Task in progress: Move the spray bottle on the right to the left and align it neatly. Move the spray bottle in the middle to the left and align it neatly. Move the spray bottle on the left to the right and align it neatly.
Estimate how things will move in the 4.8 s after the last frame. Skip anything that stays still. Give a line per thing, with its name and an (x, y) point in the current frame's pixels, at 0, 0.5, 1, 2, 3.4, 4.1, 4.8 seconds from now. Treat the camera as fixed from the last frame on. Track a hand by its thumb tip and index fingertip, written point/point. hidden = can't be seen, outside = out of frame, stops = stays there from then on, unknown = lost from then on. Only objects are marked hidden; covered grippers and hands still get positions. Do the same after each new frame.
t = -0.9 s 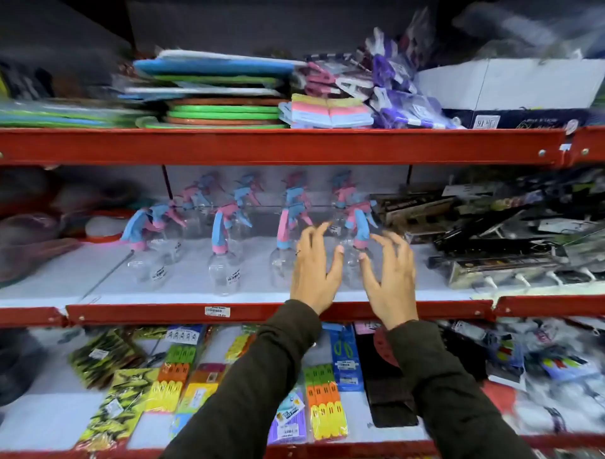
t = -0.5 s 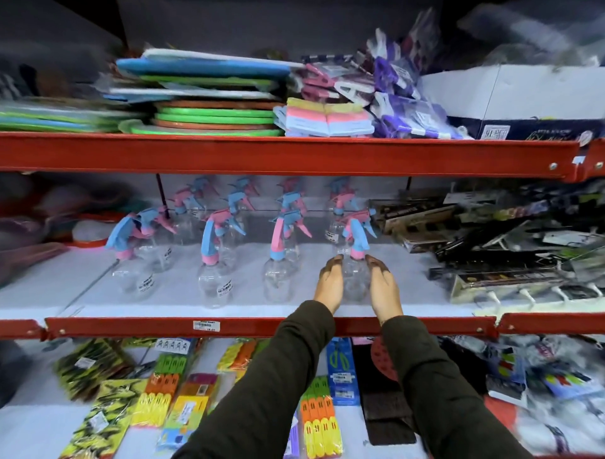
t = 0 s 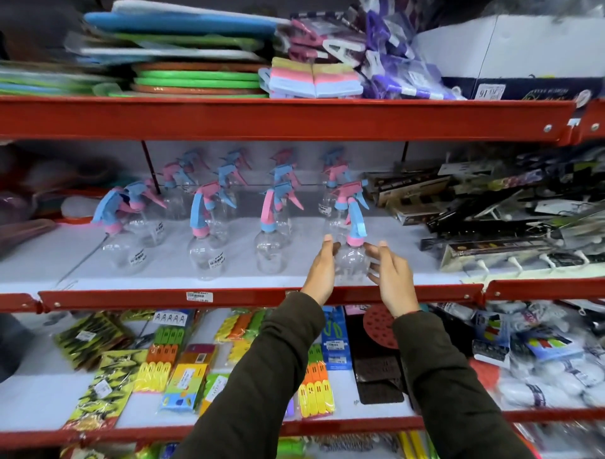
clear spray bottle with pink head and blue trigger: (269, 235) (269, 235) (273, 238) (276, 250) stops
clear spray bottle with blue head and pink trigger: (118, 235) (118, 235) (118, 235) (118, 235) (118, 235) (102, 251) (96, 251)
left hand: (329, 237)/(342, 244) (283, 250)/(284, 240) (251, 226)/(271, 232) (175, 247)/(183, 237) (80, 239)/(92, 229) (70, 246)/(96, 241) (63, 257)/(83, 247)
right hand: (381, 244)/(362, 245) (374, 257)/(359, 246) (291, 241)/(280, 232) (222, 262)/(220, 249) (124, 242)/(128, 232) (112, 263)/(107, 248) (105, 271)/(110, 252)

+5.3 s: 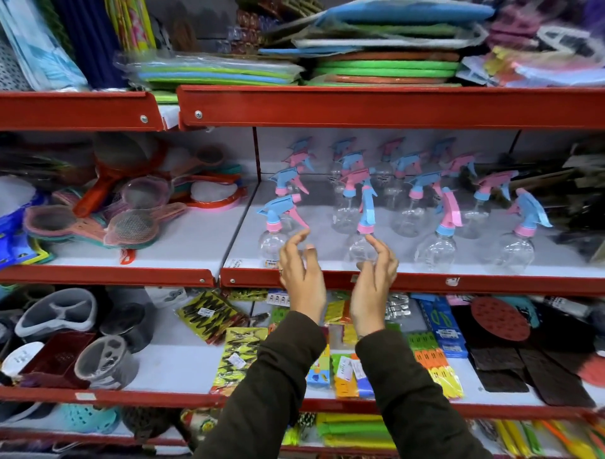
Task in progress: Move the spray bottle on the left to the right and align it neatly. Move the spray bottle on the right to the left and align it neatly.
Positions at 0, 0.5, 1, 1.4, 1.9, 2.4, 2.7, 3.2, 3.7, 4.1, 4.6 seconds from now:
left hand: (310, 246)/(311, 231) (354, 239)/(350, 232) (349, 239)/(348, 230) (362, 240)/(353, 228) (447, 246)/(437, 239) (438, 239)/(431, 233) (442, 243)/(432, 237) (493, 250)/(485, 240) (538, 252)/(511, 244) (530, 240)/(514, 242) (534, 248)/(511, 239)
right hand: (365, 265)/(365, 239) (384, 252)/(377, 237) (384, 253)/(377, 236) (408, 257)/(395, 238) (473, 249)/(460, 229) (477, 260)/(461, 240) (471, 259)/(460, 238) (549, 265)/(534, 242) (553, 257)/(535, 238) (557, 262)/(541, 241) (555, 264)/(543, 244)

